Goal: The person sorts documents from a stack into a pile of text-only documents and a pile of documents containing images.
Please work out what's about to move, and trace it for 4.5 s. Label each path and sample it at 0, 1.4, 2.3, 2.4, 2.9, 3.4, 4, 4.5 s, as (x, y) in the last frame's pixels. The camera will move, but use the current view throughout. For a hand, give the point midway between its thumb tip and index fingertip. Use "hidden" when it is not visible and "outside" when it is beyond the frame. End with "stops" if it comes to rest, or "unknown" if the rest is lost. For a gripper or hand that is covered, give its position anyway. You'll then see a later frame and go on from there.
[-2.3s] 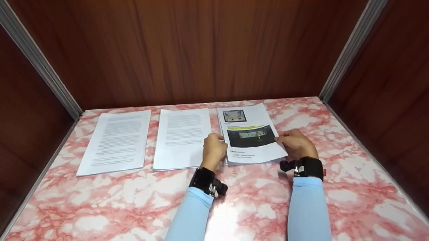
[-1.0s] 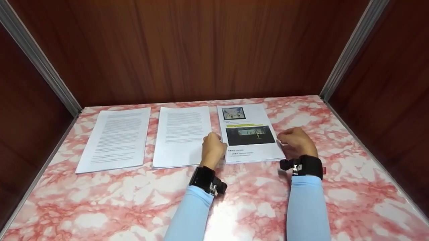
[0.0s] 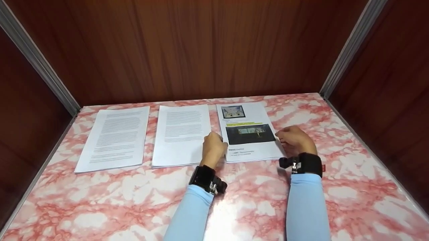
left hand: (226, 144) (213, 123) (90, 139) (88, 141) (89, 146) (94, 143) stops
right hand: (281, 132) (265, 111) (145, 138) (144, 140) (140, 146) stops

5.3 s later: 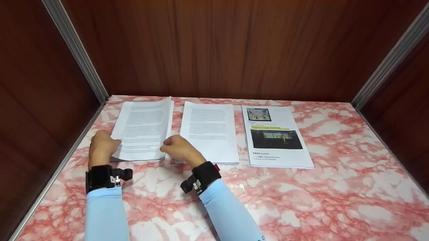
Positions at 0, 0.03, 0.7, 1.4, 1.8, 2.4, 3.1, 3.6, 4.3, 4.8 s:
bunch of text-only pages: (143, 129) (143, 129) (143, 129) (143, 128) (142, 129) (144, 129) (143, 126) (140, 110) (176, 90) (205, 98)
left hand: (119, 135) (119, 135) (121, 133) (124, 129) (116, 130) (124, 135) (121, 126) (117, 120) (155, 103) (182, 107)
right hand: (166, 144) (166, 144) (166, 144) (166, 144) (166, 144) (172, 146) (171, 146) (172, 128) (208, 102) (236, 109)

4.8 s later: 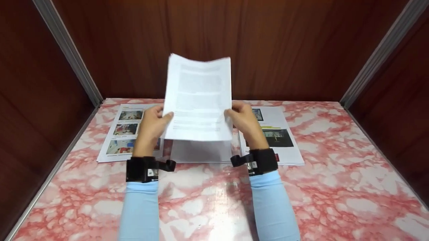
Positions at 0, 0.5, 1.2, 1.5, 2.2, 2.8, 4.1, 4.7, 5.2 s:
bunch of text-only pages: (198, 99) (202, 119) (201, 132) stops
left hand: (176, 108) (179, 122) (180, 131) (179, 134) (177, 137) (177, 140) (176, 140) (177, 138) (128, 121)
right hand: (228, 109) (229, 125) (228, 137) (229, 137) (232, 133) (229, 134) (231, 134) (231, 135) (212, 118)

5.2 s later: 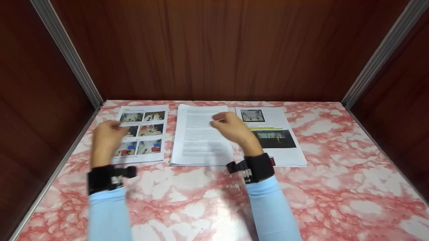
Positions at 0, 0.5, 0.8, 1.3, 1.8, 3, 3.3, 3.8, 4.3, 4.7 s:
sheet with six photos: (138, 133) (138, 133) (138, 133) (138, 133) (136, 135) (138, 137) (141, 134) (176, 117) (182, 115) (205, 120)
left hand: (128, 123) (112, 140) (114, 140) (116, 139) (110, 141) (111, 146) (115, 144) (149, 127) (162, 126) (188, 131)
right hand: (213, 120) (164, 139) (159, 146) (157, 149) (158, 144) (165, 151) (171, 147) (206, 133) (216, 128) (240, 131)

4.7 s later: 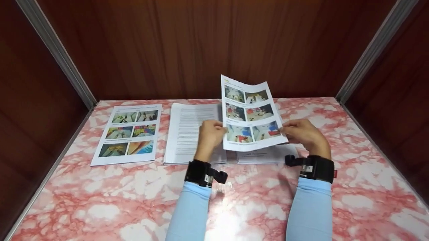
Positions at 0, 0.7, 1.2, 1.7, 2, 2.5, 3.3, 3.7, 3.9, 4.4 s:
sheet with six photos: (247, 115) (260, 125) (260, 129) stops
left hand: (229, 125) (241, 135) (242, 140) (242, 143) (242, 145) (240, 142) (239, 142) (238, 133) (236, 130) (188, 120)
right hand: (283, 127) (295, 136) (294, 139) (294, 141) (297, 141) (300, 137) (295, 138) (296, 129) (286, 123) (217, 115)

